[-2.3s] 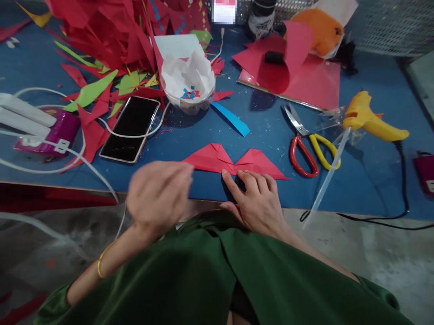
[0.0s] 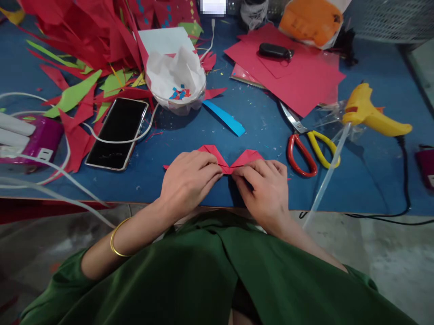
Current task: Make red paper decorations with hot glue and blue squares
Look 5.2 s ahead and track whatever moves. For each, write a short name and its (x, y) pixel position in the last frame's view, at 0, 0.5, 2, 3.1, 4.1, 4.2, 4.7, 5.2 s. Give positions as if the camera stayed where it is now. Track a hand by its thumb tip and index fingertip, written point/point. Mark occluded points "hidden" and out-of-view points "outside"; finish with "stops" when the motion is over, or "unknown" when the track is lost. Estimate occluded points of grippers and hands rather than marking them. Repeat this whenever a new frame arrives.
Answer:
left hand: (223, 172)/(220, 174) (221, 165)/(218, 171) (235, 206)/(233, 172) (246, 209)/(244, 169) (246, 206)/(247, 170) (246, 206)/(247, 171) (246, 203)/(243, 169) (239, 201)/(240, 172)
right hand: (236, 172)/(233, 174) (233, 170)/(236, 175) (247, 167)/(247, 172) (264, 168)/(263, 164) (283, 170)/(278, 167) (284, 169)/(278, 165) (259, 196)/(253, 171) (258, 195)/(254, 171)

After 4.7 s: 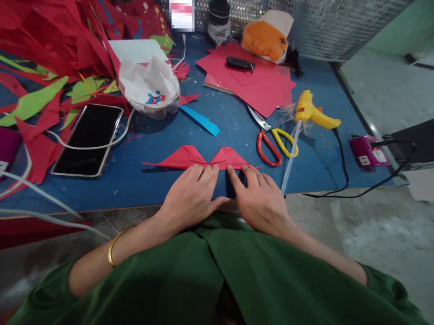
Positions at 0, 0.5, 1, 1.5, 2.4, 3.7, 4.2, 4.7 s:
left hand: (226, 196)/(221, 165) (220, 195)/(218, 168) (220, 195)/(217, 167) (203, 183)/(210, 173) (174, 163)/(170, 171) (205, 200)/(197, 170) (169, 191)/(165, 164) (206, 206)/(201, 172)
right hand: (237, 188)/(230, 166) (236, 187)/(231, 167) (254, 184)/(252, 167) (212, 190)/(207, 162) (196, 194)/(191, 169) (198, 194)/(192, 171) (200, 192)/(195, 167) (202, 192)/(197, 171)

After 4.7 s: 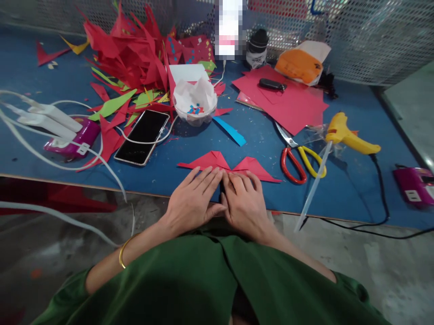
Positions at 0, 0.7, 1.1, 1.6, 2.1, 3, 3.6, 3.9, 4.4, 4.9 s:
folded red paper bow: (231, 169) (231, 169) (232, 170) (231, 170) (225, 171) (231, 163) (248, 137) (246, 129) (249, 137) (248, 144)
left hand: (226, 206)/(225, 175) (235, 204)/(228, 173) (223, 192)/(222, 170) (187, 184)/(185, 164) (219, 156)/(218, 142) (252, 132)/(245, 136) (262, 140)/(251, 143) (261, 134)/(252, 136) (261, 144)/(251, 151) (262, 147)/(251, 154)
right hand: (223, 193)/(221, 173) (239, 192)/(239, 173) (260, 193)/(262, 176) (259, 193)/(263, 176) (250, 181)/(244, 175) (258, 162)/(251, 158) (283, 126)/(274, 113) (263, 127)/(259, 120) (255, 129)/(255, 131) (299, 97)/(293, 104)

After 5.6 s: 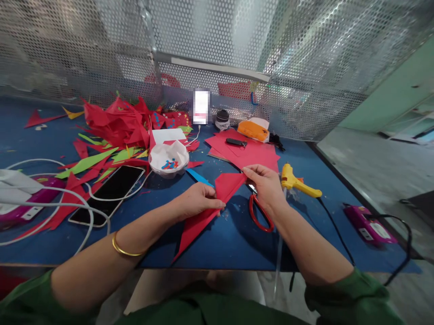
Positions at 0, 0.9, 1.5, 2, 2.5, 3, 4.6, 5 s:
folded red paper bow: (218, 200) (219, 200) (222, 193) (234, 179) (255, 164) (233, 181) (212, 181) (212, 180)
yellow hot glue gun: (294, 181) (294, 181) (294, 181) (294, 181) (294, 181) (294, 181) (287, 158) (239, 171)
left hand: (229, 206)/(221, 213) (228, 204)/(223, 210) (228, 205)/(222, 197) (229, 195)/(224, 196) (224, 190)/(219, 196) (221, 176)/(220, 185) (216, 189)/(221, 184) (217, 191)/(220, 187)
right hand: (241, 168)/(245, 169) (241, 171)/(245, 170) (226, 187)/(229, 184) (233, 179)/(238, 179) (253, 165)/(262, 165) (233, 183)/(242, 180) (275, 175)/(273, 165) (223, 174)/(232, 173)

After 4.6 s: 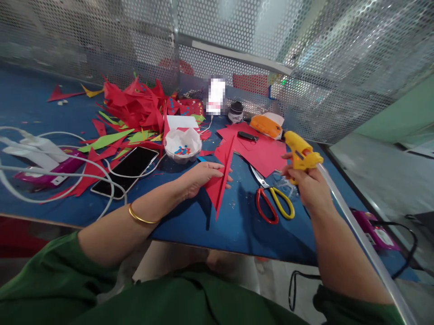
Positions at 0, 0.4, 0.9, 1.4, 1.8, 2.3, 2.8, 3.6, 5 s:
folded red paper bow: (223, 169) (223, 168) (227, 177) (227, 177) (223, 171) (221, 170) (221, 170) stops
yellow hot glue gun: (302, 153) (252, 161) (252, 165) (250, 165) (260, 164) (257, 170) (249, 179) (248, 184) (256, 164)
left hand: (227, 177)/(232, 172) (227, 179)/(231, 176) (231, 186)/(232, 184) (233, 183)/(233, 184) (229, 178)/(232, 178) (229, 178)/(229, 178) (228, 180)/(226, 178) (223, 178)/(221, 178) (222, 176)/(219, 176)
right hand: (287, 169)/(285, 160) (236, 163)/(243, 164) (233, 167)/(241, 166) (233, 166)/(238, 167) (250, 172)/(249, 168) (249, 176)/(247, 182) (241, 185)/(243, 193) (240, 189)/(250, 194) (258, 163)/(250, 178)

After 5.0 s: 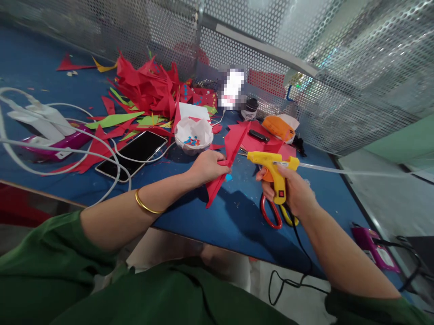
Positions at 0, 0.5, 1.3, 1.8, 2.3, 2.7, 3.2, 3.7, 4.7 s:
folded red paper bow: (227, 164) (228, 163) (230, 166) (230, 166) (230, 166) (229, 167) (229, 164) (234, 172) (243, 181)
yellow hot glue gun: (272, 165) (272, 176) (263, 179) (263, 179) (263, 180) (280, 168) (279, 167) (281, 167) (270, 174)
left hand: (230, 172)/(227, 172) (228, 171)/(223, 174) (230, 173)/(226, 176) (230, 174)/(227, 176) (229, 174)/(226, 176) (235, 177)/(231, 177) (239, 173)/(229, 170) (241, 177)/(236, 177) (251, 185)/(243, 192)
right hand: (274, 164)/(261, 178) (264, 183)/(260, 190) (256, 185)/(261, 196) (256, 185)/(263, 197) (256, 186)/(261, 195) (279, 167)/(271, 180) (280, 165)/(267, 178) (267, 171)/(268, 172) (251, 176)/(257, 173)

